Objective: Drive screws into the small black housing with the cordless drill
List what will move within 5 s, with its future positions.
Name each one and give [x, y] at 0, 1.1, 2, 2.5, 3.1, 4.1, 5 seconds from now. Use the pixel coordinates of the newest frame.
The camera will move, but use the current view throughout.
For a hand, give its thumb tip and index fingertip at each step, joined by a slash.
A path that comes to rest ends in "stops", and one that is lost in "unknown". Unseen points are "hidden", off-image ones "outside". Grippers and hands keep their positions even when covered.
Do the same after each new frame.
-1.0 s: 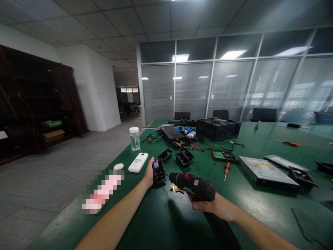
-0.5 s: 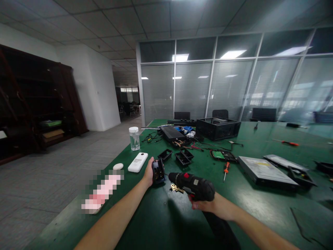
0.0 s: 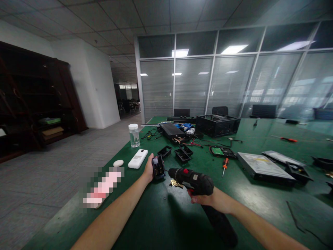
right hand: [193, 202]/[191, 196] [193, 202]/[190, 196] [192, 201]/[191, 197] [191, 203]/[189, 197] [193, 204]/[186, 191] [193, 203]/[190, 196] [193, 202]/[190, 195]

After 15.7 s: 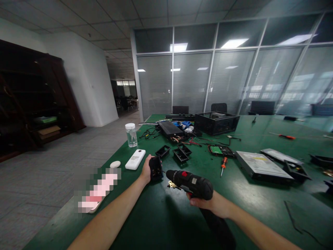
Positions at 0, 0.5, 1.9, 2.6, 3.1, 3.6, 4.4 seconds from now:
right hand: [191, 204]/[191, 200] [190, 205]/[190, 202] [195, 205]/[187, 194] [195, 205]/[188, 195] [193, 204]/[189, 198] [191, 203]/[189, 196] [191, 203]/[189, 199]

